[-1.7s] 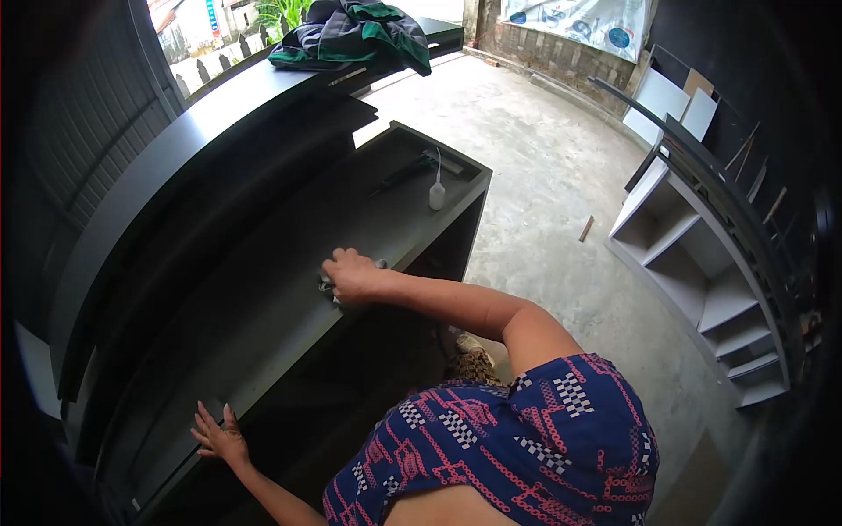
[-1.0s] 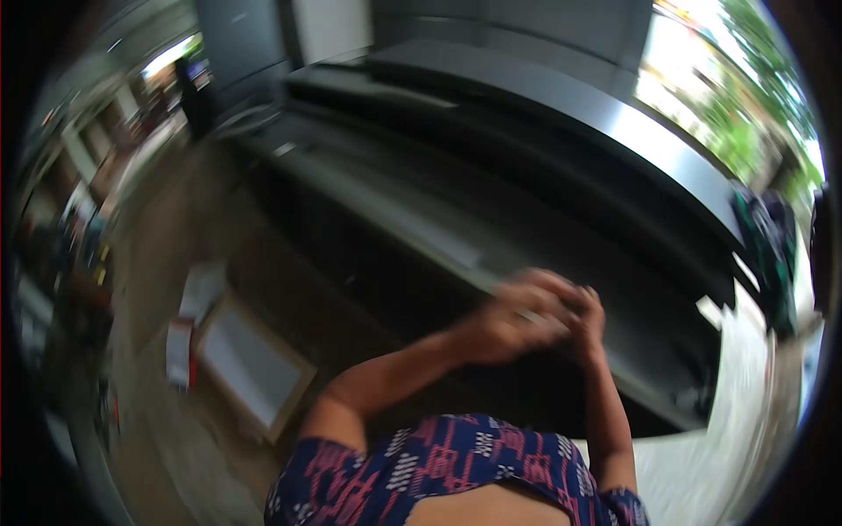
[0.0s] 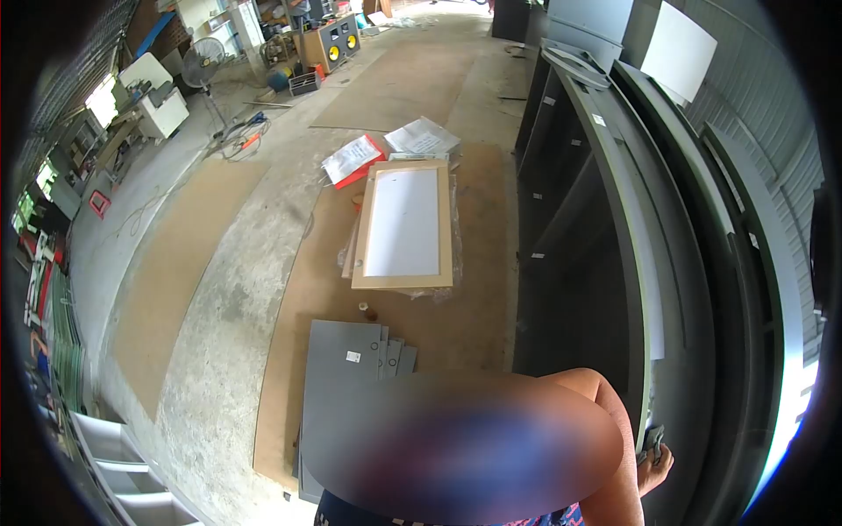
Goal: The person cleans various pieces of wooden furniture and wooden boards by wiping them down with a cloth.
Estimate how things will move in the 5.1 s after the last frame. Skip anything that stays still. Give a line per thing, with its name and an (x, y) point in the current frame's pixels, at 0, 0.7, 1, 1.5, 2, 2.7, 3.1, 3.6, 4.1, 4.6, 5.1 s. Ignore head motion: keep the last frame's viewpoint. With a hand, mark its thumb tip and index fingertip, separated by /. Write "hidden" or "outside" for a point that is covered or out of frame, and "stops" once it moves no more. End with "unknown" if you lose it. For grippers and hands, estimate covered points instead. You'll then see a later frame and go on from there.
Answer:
grey cleaning cloth: (653, 442) (653, 437) (651, 431) (649, 455) (650, 455) (696, 302) (680, 244) (637, 161) (589, 82) (593, 62) (586, 41)
right hand: (654, 452)/(662, 446) (658, 445)/(667, 445) (651, 443)/(659, 440) (653, 464)/(655, 460) (652, 458)/(660, 454) (702, 312)/(708, 305) (689, 250)/(693, 244) (643, 164)/(647, 159) (593, 84)/(595, 79) (599, 59)/(601, 58) (592, 36)/(594, 38)

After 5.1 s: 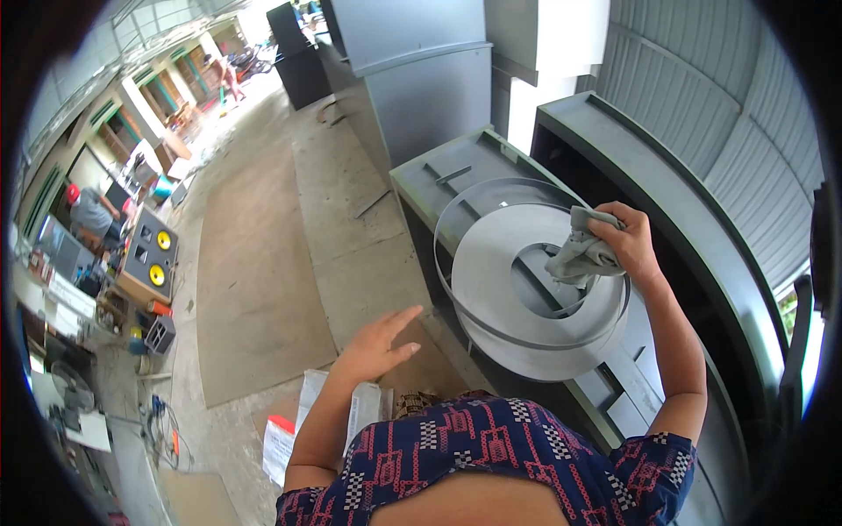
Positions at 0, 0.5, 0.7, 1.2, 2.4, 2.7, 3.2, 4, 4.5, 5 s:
grey cleaning cloth: (583, 250) (568, 188) (553, 189) (469, 135) (389, 191) (393, 196) (387, 114) (351, 53) (406, 49) (405, 47)
left hand: (417, 347)/(418, 306) (402, 188)/(380, 163) (401, 185)/(391, 163) (399, 182)/(399, 168) (329, 351)/(322, 355) (341, 352)/(337, 353) (321, 268)/(319, 268) (346, 43)/(346, 44) stops
right hand: (597, 223)/(597, 216) (575, 171)/(585, 170) (558, 166)/(568, 166) (463, 122)/(481, 118) (403, 195)/(393, 192) (406, 197)/(396, 195) (386, 120)/(384, 112) (353, 61)/(355, 52) (409, 54)/(410, 46) (409, 49)/(410, 45)

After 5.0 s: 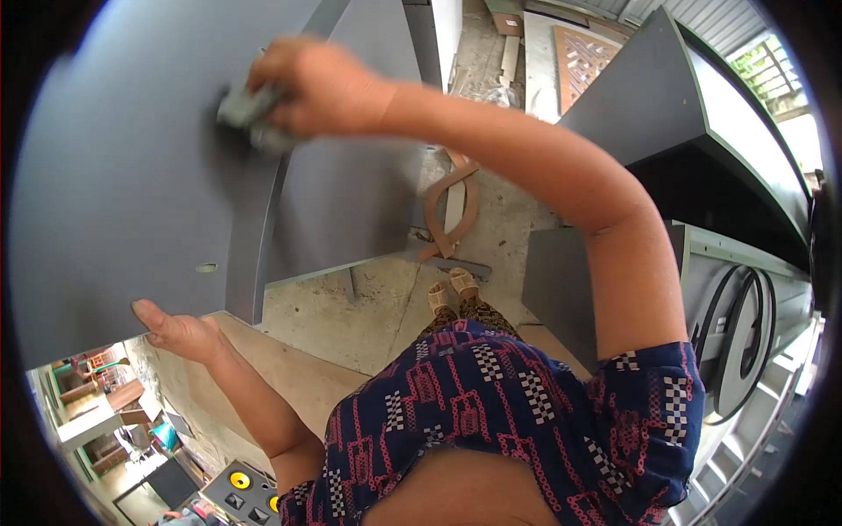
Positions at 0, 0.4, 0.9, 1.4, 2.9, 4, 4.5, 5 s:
grey cleaning cloth: (255, 114) (238, 169) (306, 5) outside hidden hidden hidden hidden
left hand: (134, 302)/(140, 286) (141, 296)/(144, 274) (149, 312)/(151, 290) (149, 317)/(145, 299) (45, 358)/(46, 333) unknown
right hand: (277, 110)/(263, 90) (260, 179)/(245, 162) (326, 13)/(314, 2) outside unknown

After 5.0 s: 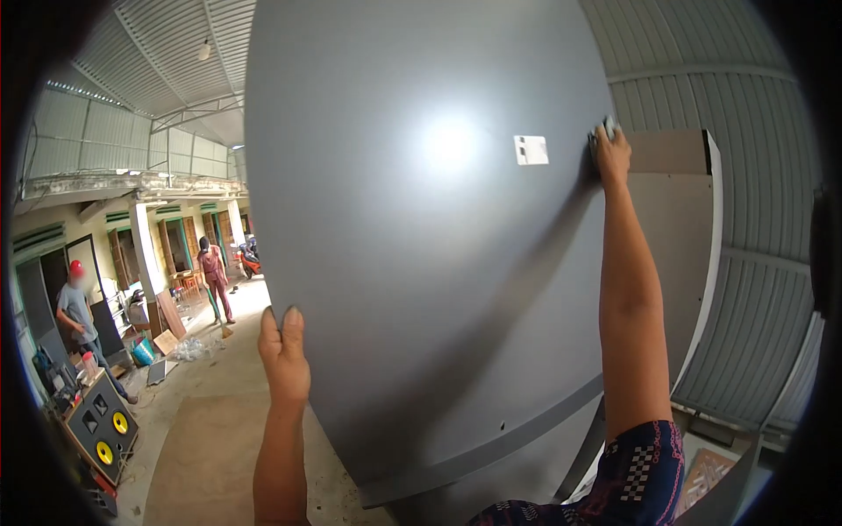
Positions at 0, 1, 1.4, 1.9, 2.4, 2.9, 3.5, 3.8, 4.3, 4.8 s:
grey cleaning cloth: (604, 135) (583, 193) (590, 140) (307, 65) (379, 211) (445, 409) (598, 362) (569, 388) (405, 499) (417, 504)
left hand: (290, 310)/(297, 307) (285, 313)/(294, 313) (286, 312)/(295, 312) (288, 311)/(294, 302) (285, 312)/(273, 298) (286, 312)/(275, 297) (281, 313)/(267, 297) (291, 310)/(279, 294) (303, 313)/(302, 307) (295, 313)/(295, 307)
right hand: (592, 126)/(609, 120) (575, 202)/(593, 188) (585, 129)/(596, 132) (291, 107)/(299, 62) (363, 259)/(375, 207) (448, 439)/(437, 421) (593, 354)/(605, 353) (562, 386)/(575, 384) (413, 522)/(408, 501) (412, 518)/(414, 503)

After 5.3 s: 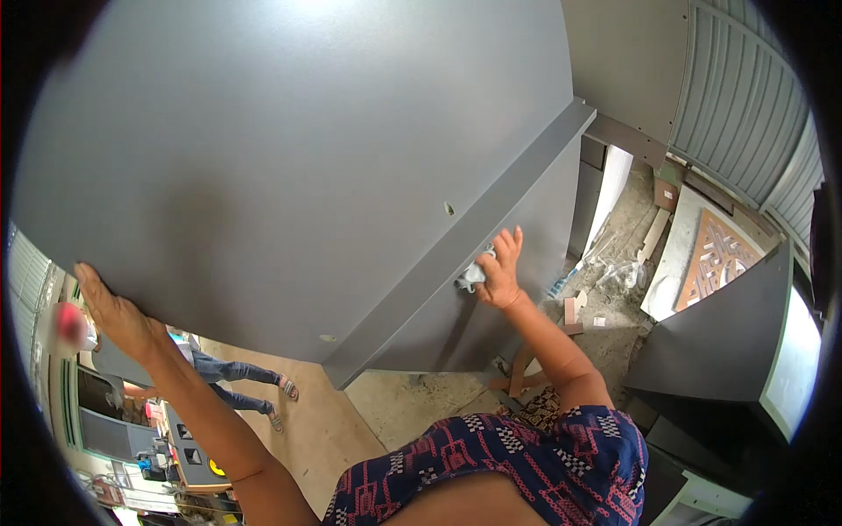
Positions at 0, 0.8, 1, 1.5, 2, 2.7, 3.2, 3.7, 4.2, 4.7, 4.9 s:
grey cleaning cloth: (476, 272) (498, 310) (486, 324) (463, 279) (488, 297) (365, 339) (580, 107) (546, 180) (338, 419) (324, 364) (319, 455)
left hand: (86, 269)/(83, 256) (87, 269)/(90, 251) (85, 261)/(87, 245) (87, 254)/(99, 234) (82, 257)/(99, 234) (82, 259)/(95, 233) (85, 273)/(94, 250) (85, 260)/(99, 242) (76, 269)/(102, 261) (82, 263)/(111, 273) (79, 267)/(108, 260)
right hand: (470, 280)/(474, 256) (510, 296)/(503, 300) (499, 306)/(489, 306) (451, 286)/(477, 265) (486, 293)/(499, 280) (392, 362)/(369, 340) (579, 120)/(585, 107) (542, 171)/(540, 169) (371, 415)/(340, 398) (337, 375)/(334, 366) (334, 445)/(317, 441)

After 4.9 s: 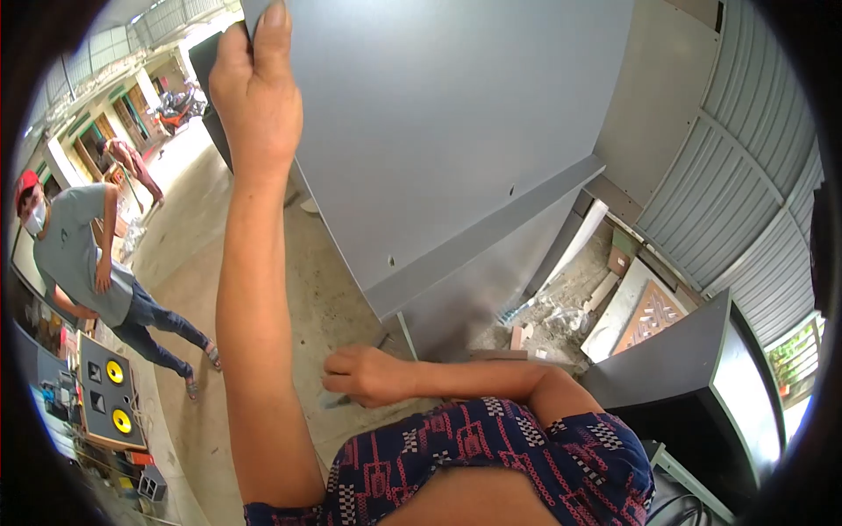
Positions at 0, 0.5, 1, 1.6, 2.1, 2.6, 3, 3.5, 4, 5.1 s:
grey cleaning cloth: (335, 398) (438, 255) (591, 152) (584, 57) (422, 189) (611, 84) outside hidden hidden outside
left hand: (283, 4)/(283, 42) (242, 22)/(248, 31) (210, 50)/(203, 49) (234, 27)/(238, 32) (242, 24)/(249, 36) (240, 24)/(234, 34) (245, 11)/(250, 50) (244, 12)/(252, 48) (244, 11)/(255, 40) (245, 10)/(255, 36)
right hand: (355, 388)/(340, 379) (448, 286)/(444, 263) (590, 162)/(593, 153) (554, 64)/(581, 55) (445, 228)/(428, 216) (606, 82)/(615, 80) outside unknown

